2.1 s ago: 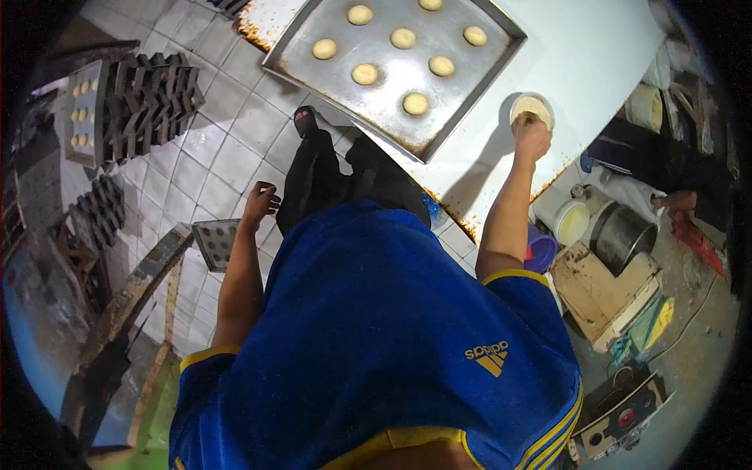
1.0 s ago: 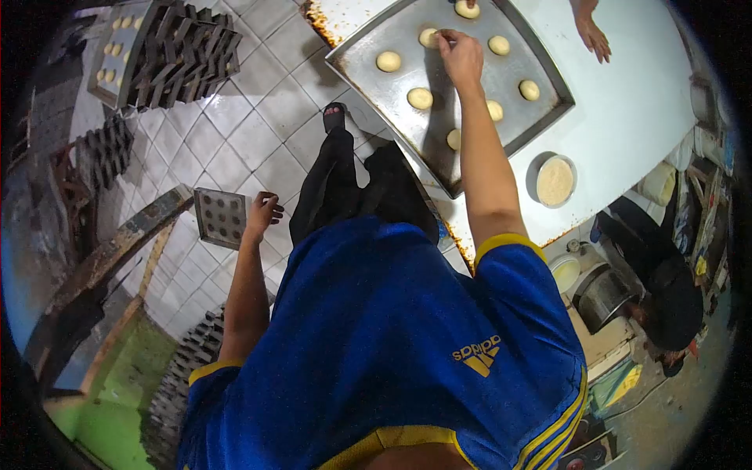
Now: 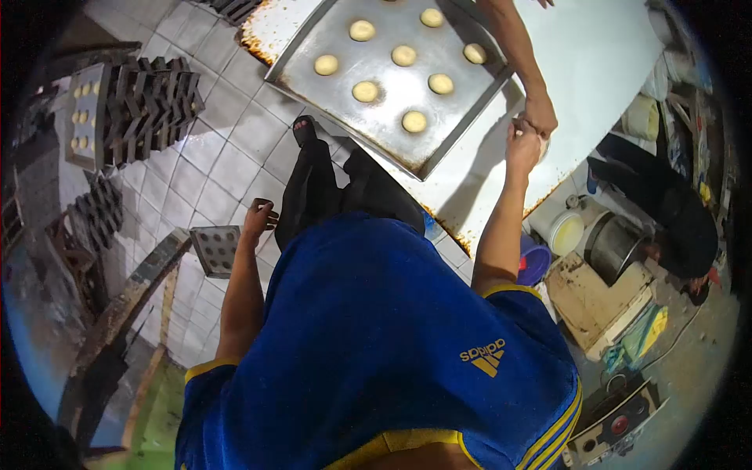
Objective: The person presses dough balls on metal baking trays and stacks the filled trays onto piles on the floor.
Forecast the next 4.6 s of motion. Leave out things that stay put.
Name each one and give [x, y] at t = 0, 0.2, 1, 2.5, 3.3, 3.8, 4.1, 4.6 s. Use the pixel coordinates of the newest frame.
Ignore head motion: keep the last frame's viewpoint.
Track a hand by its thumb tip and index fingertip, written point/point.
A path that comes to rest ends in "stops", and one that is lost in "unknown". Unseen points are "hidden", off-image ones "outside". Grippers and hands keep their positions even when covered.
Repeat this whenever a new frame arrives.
square metal baking tray with nine dough balls: [85, 116] [85, 116] [85, 116] [85, 116] [78, 123] [76, 139] [106, 135] [337, 48]
left hand: [271, 203]/[271, 204] [269, 193]/[268, 194] [267, 208]/[267, 208] [206, 162]/[207, 162] [92, 165]/[97, 160] [98, 199]/[101, 193] [123, 234]/[127, 227] [261, 159]/[264, 145]
right hand: [514, 122]/[519, 123] [518, 128]/[523, 128] [458, 85]/[460, 82] [522, 190]/[523, 188] [351, 178]/[365, 185] [340, 154]/[351, 156] [407, 168]/[409, 167] [522, 175]/[525, 173]

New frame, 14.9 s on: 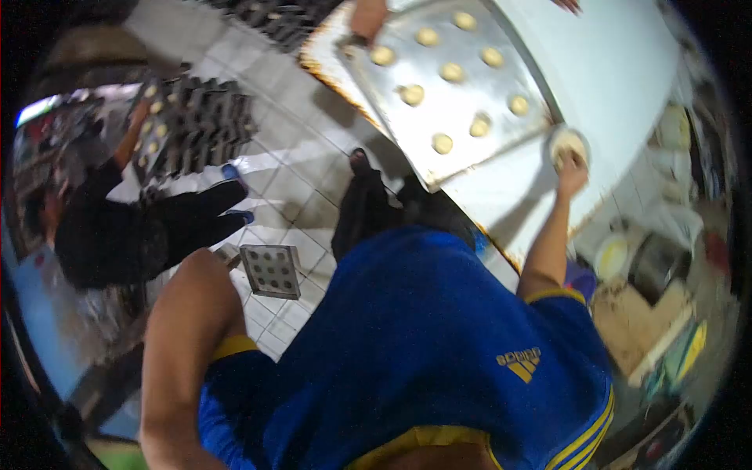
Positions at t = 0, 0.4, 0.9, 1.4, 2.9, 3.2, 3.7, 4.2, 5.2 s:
square metal baking tray with nine dough balls: [150, 127] [150, 127] [150, 127] [146, 126] [380, 78] [441, 70] [458, 80] stops

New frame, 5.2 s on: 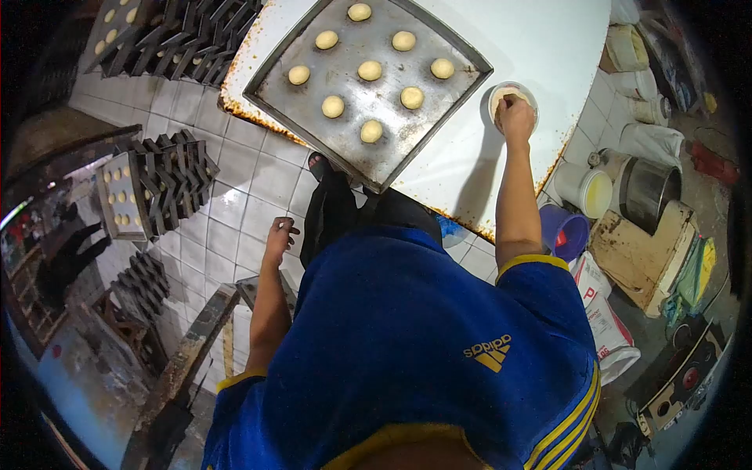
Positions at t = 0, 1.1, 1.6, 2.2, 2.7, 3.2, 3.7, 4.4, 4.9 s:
left hand: [292, 221]/[293, 222] [293, 237]/[294, 237] [289, 233]/[290, 233] [291, 240]/[292, 239] [293, 243]/[294, 242] [290, 240]/[292, 239] [289, 246]/[291, 245] [292, 270]/[293, 269] [287, 253]/[289, 252]
right hand: [503, 100]/[508, 98] [469, 78]/[476, 69] [506, 103]/[511, 103] [373, 129]/[374, 125] [370, 154]/[371, 131] [498, 113]/[503, 110] [492, 107]/[496, 106] [362, 75]/[364, 69] [478, 80]/[485, 75]

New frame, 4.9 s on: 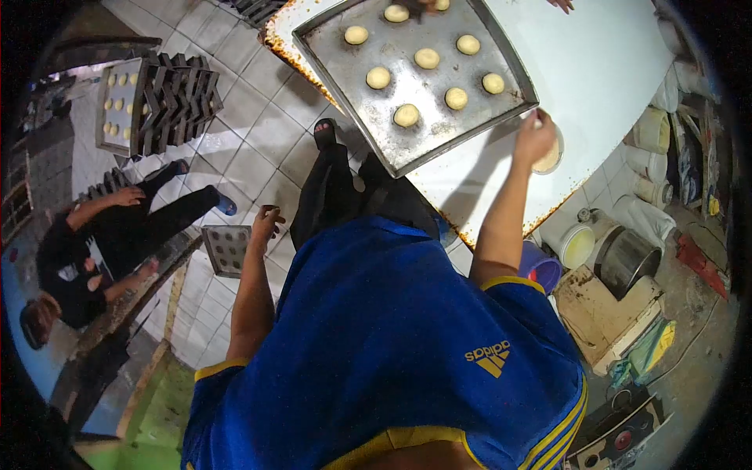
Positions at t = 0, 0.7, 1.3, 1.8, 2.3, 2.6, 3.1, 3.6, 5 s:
square metal baking tray with nine dough balls: [119, 105] [119, 105] [119, 105] [119, 105] [119, 105] [119, 105] [112, 109] [117, 106] [217, 65]
left hand: [278, 209]/[278, 209] [278, 207]/[279, 206] [277, 218]/[278, 217] [279, 214]/[280, 213] [271, 189]/[268, 193] [224, 163]/[226, 171] [118, 153]/[123, 158] [121, 153]/[126, 149] [195, 236]/[195, 225]
right hand: [529, 108]/[535, 106] [527, 128]/[531, 128] [372, 79]/[375, 75] [450, 86]/[463, 74] [530, 141]/[526, 143] [383, 104]/[383, 106] [193, 118]/[201, 116] [180, 124]/[186, 120] [496, 195]/[490, 188]

